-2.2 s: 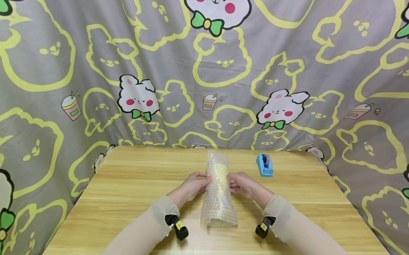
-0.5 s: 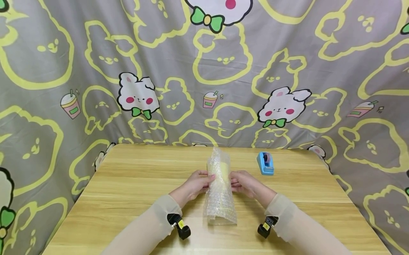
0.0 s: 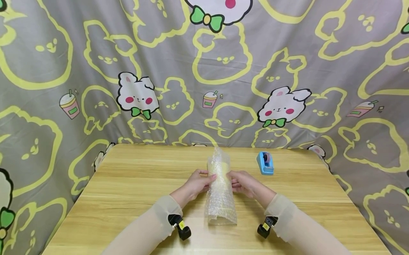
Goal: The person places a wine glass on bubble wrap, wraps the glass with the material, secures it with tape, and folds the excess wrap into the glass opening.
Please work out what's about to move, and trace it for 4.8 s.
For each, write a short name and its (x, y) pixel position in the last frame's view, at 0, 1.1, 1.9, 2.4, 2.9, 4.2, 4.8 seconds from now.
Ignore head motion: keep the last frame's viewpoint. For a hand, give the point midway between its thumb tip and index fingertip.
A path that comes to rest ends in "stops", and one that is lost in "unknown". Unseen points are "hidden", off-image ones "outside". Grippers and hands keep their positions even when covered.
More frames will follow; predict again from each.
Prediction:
right hand: (227, 178) (227, 179) (227, 179) (232, 175) (253, 164) (273, 165) (272, 164)

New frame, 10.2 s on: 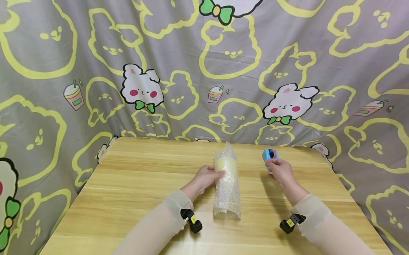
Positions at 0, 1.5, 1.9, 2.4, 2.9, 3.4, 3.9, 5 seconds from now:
piece of clear tape: (267, 162) (235, 162) (229, 163) (226, 164) stops
right hand: (267, 163) (237, 163) (231, 164) (228, 166) (226, 168) (226, 168) (225, 164) (234, 163)

